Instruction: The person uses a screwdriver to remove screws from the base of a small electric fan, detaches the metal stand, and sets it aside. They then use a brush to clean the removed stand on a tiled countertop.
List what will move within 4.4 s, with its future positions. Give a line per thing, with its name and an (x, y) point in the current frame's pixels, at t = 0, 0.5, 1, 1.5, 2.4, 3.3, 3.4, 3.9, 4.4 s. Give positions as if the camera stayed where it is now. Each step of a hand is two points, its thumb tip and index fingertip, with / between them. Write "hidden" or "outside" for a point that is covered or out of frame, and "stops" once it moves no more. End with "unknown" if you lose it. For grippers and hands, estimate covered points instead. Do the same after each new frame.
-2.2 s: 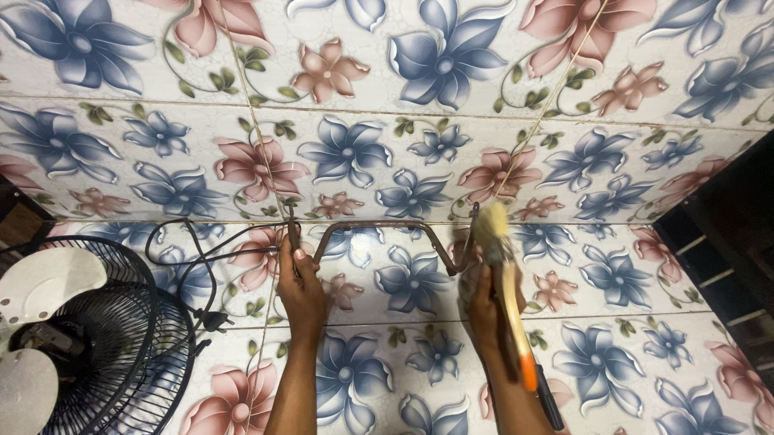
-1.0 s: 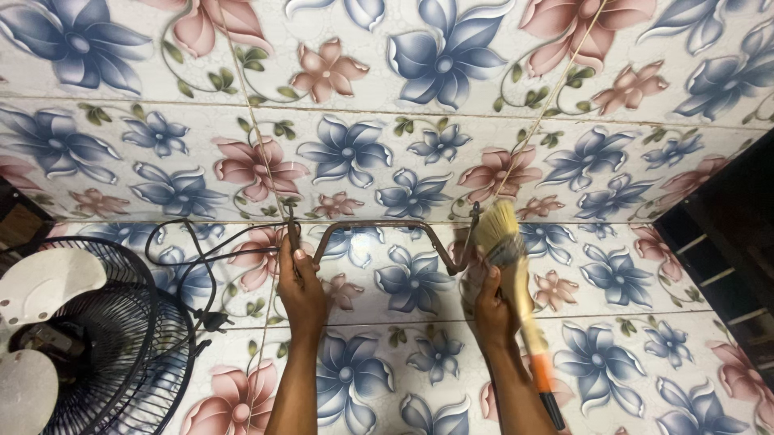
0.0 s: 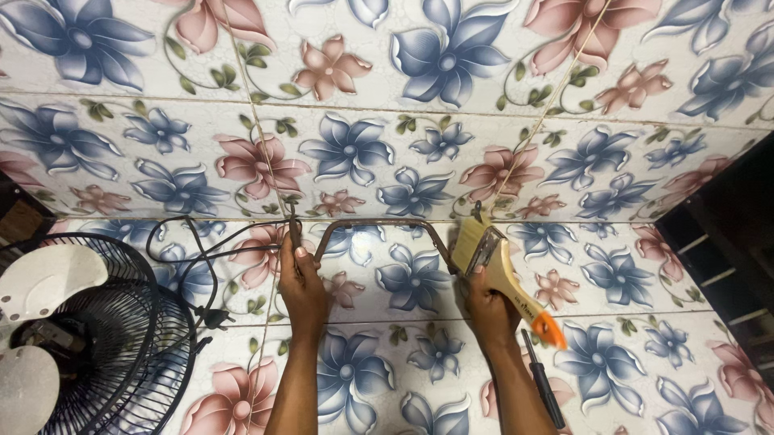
orange-tipped wooden paintbrush: (503, 275) (506, 273) (486, 287) (482, 294) (487, 289) (502, 290) (504, 288) (512, 272) (500, 274)
right hand: (476, 270)/(482, 271) (482, 266)/(489, 266) (465, 279)/(475, 287) (458, 290)/(469, 300) (468, 276)/(473, 282) (481, 275)/(496, 273) (484, 273)/(506, 267) (487, 265)/(487, 266) (476, 266)/(487, 267)

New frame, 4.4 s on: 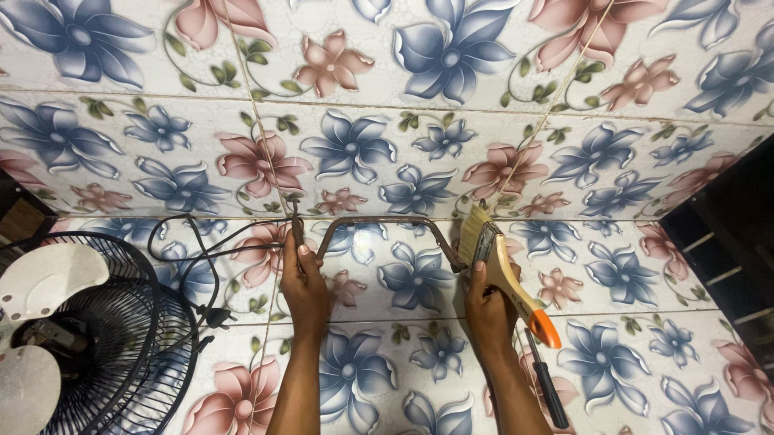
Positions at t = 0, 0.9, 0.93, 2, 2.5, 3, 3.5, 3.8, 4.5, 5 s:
orange-tipped wooden paintbrush: (502, 273) (506, 271) (505, 270) (506, 266) (507, 284) (494, 281) (494, 283) (506, 267) (505, 289) (504, 277)
right hand: (478, 265)/(489, 266) (480, 267)/(490, 264) (479, 267)/(490, 266) (482, 262)/(491, 261) (485, 269)/(494, 262) (470, 276)/(481, 272) (480, 268)/(498, 260) (480, 265)/(488, 262) (489, 263)/(504, 256) (477, 276)/(485, 281)

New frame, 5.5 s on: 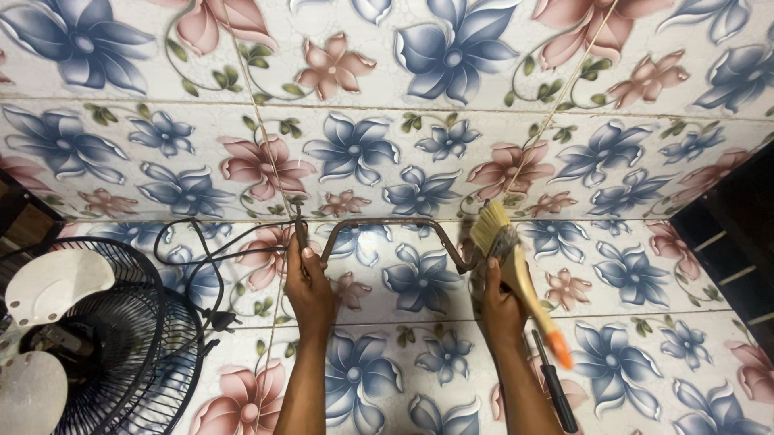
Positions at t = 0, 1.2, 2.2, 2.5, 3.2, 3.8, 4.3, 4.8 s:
orange-tipped wooden paintbrush: (516, 271) (497, 288) (517, 279) (572, 246) (529, 248) (550, 239) (541, 239) (560, 234)
left hand: (309, 251)/(301, 230) (310, 250)/(301, 229) (308, 250)/(300, 229) (309, 251)/(302, 230) (310, 252)/(300, 231) (311, 252)/(303, 233) (310, 251)/(303, 233) (307, 252)/(318, 257)
right hand: (491, 265)/(496, 266) (476, 274)/(489, 276) (493, 275)/(505, 275) (543, 243)/(537, 250) (519, 249)/(511, 272) (549, 243)/(528, 262) (532, 242)/(517, 263) (551, 242)/(526, 252)

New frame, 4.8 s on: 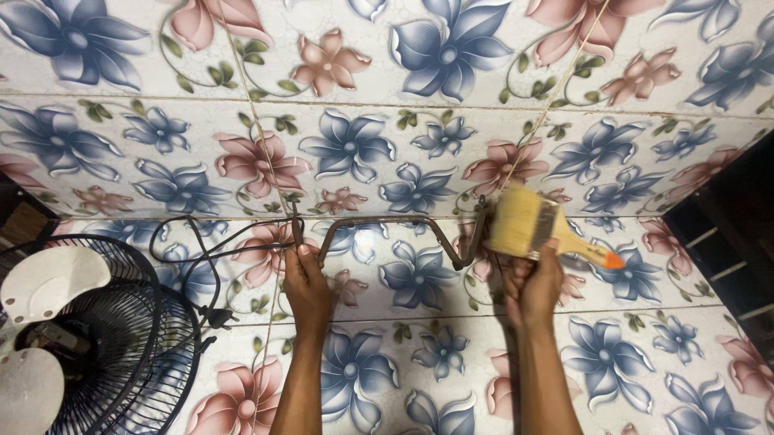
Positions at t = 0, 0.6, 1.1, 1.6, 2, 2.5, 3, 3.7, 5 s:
orange-tipped wooden paintbrush: (558, 234) (524, 247) (547, 238) (527, 244) (522, 235) (532, 238) (537, 238) (530, 245) (527, 260)
right hand: (549, 242)/(523, 252) (516, 247)/(507, 269) (542, 241)/(523, 264) (521, 243)/(510, 266) (514, 244)/(506, 251) (524, 241)/(511, 258) (528, 242)/(513, 260) (521, 248)/(512, 264) (505, 252)/(526, 240)

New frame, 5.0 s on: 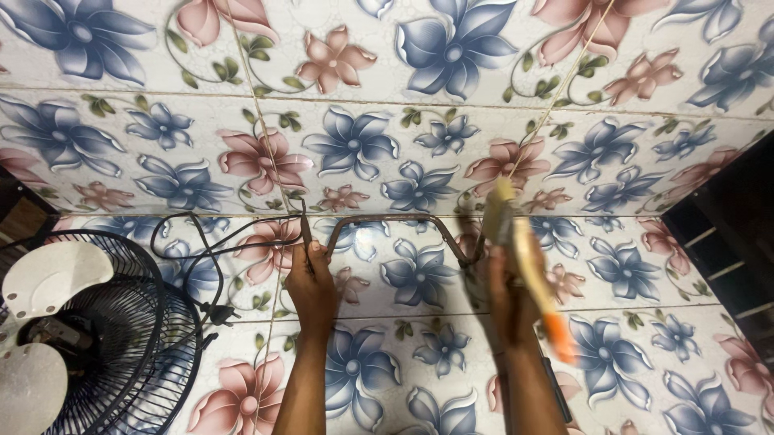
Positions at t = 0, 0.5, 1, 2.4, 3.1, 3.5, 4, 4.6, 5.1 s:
bent brown metal fan stand: (388, 216) (389, 218) (390, 221) (403, 228) (401, 227) (404, 227) (407, 226) (400, 221) (406, 217)
orange-tipped wooden paintbrush: (525, 256) (455, 262) (439, 267) (501, 242) (459, 217) (459, 267) (464, 272) (436, 254) (451, 254)
left hand: (315, 244)/(321, 250) (315, 244)/(323, 250) (307, 254)/(296, 245) (338, 269)/(363, 306) (346, 265)/(362, 297) (349, 262)/(361, 298) (347, 258)/(356, 293) (342, 256)/(335, 236) (351, 257)/(346, 265)
right hand: (503, 249)/(524, 236) (453, 277)/(472, 236) (439, 277)/(449, 240) (475, 248)/(479, 249) (462, 237)/(470, 222) (440, 255)/(469, 248) (448, 264)/(469, 251) (416, 260)/(447, 237) (444, 254)/(454, 238)

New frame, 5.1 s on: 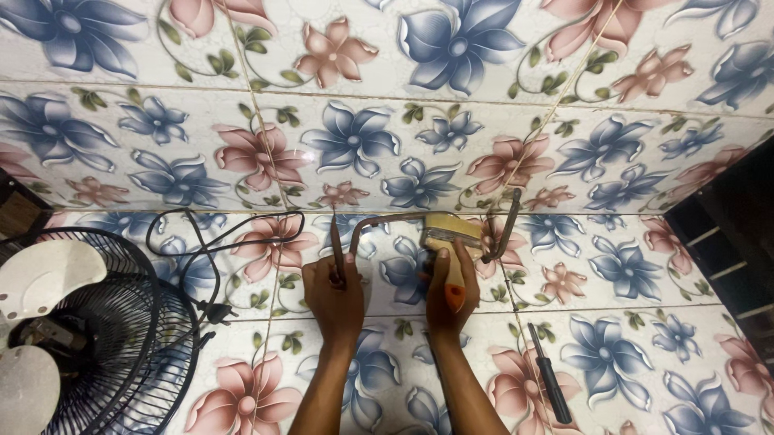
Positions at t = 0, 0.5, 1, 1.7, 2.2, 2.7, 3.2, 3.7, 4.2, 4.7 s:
orange-tipped wooden paintbrush: (452, 254) (443, 249) (416, 245) (402, 246) (469, 248) (408, 247) (461, 255) (403, 249) (408, 269) (402, 252)
left hand: (351, 257)/(345, 265) (348, 256)/(350, 252) (351, 256)/(351, 250) (352, 258)/(353, 250) (351, 257)/(354, 252) (352, 257)/(355, 254) (351, 255)/(355, 255) (352, 255)/(356, 253) (347, 252)/(349, 243) (346, 253)/(348, 241)
right hand: (445, 254)/(455, 237) (435, 249)/(452, 230) (419, 250)/(417, 235) (405, 257)/(400, 245) (454, 247)/(454, 242) (414, 254)/(407, 248) (446, 252)/(451, 246) (408, 255)/(416, 229) (423, 263)/(409, 245) (418, 256)/(428, 229)

